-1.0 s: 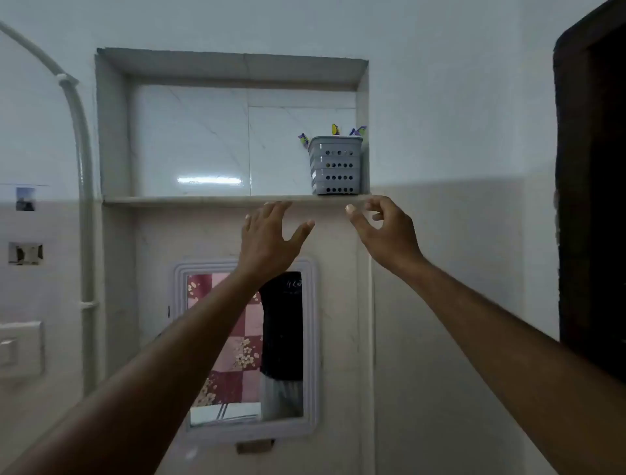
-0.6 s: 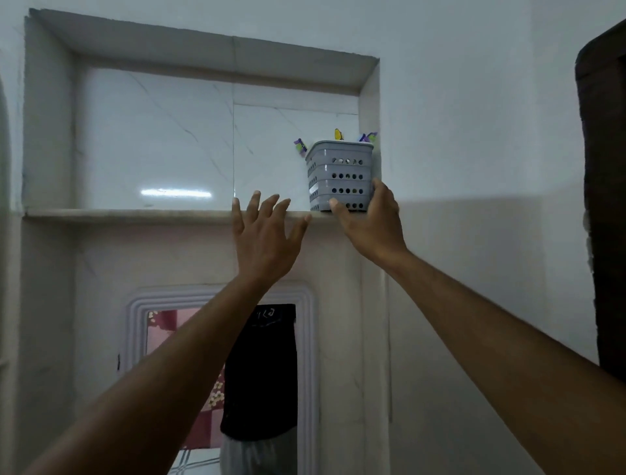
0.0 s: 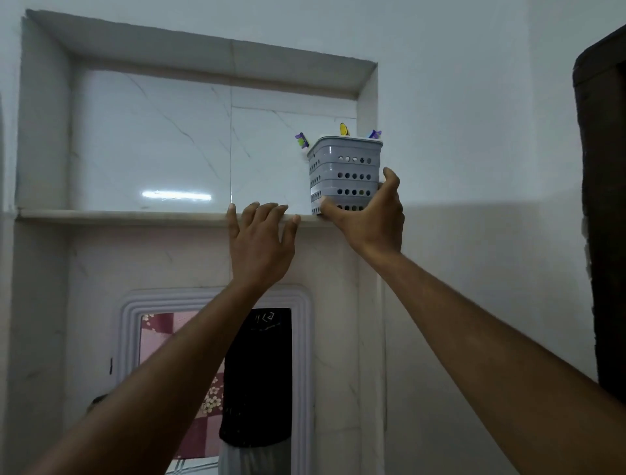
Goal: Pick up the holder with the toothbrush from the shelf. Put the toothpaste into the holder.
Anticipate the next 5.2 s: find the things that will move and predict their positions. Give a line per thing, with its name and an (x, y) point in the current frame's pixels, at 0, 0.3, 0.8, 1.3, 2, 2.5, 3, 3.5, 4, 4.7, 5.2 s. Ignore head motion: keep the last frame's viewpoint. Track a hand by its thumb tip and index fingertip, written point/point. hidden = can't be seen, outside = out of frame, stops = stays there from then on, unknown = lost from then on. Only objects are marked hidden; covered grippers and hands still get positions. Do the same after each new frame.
gray perforated toothbrush holder: (344, 176) (366, 194) (393, 347) outside outside outside outside outside outside outside outside
left hand: (293, 217)/(283, 207) (300, 217)/(286, 201) (321, 344)/(300, 321) outside outside outside outside outside outside outside outside
right hand: (321, 200)/(383, 169) (329, 194)/(400, 165) (361, 363)/(422, 306) outside outside outside outside outside outside outside outside

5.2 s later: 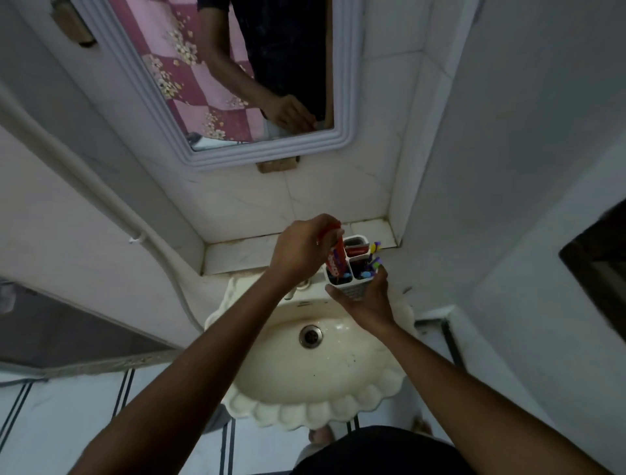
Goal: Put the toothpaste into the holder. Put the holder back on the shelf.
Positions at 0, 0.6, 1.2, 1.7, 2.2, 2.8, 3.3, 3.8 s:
gray perforated toothbrush holder: (352, 269) (355, 271) (349, 268) (354, 250) (454, 77) hidden hidden hidden
red and purple toothpaste tube with white cap: (357, 249) (359, 250) (355, 251) (360, 219) outside hidden hidden hidden
red-orange toothpaste tube: (335, 255) (341, 266) (338, 265) (344, 226) outside hidden hidden hidden
left hand: (337, 228)/(336, 223) (342, 255)/(332, 257) (310, 233)/(314, 237) (305, 223)/(298, 210) (324, 40)/(299, 19) unknown
right hand: (325, 291)/(370, 261) (326, 289)/(369, 263) (319, 288)/(372, 259) (328, 258)/(373, 234) (414, 38)/outside unknown

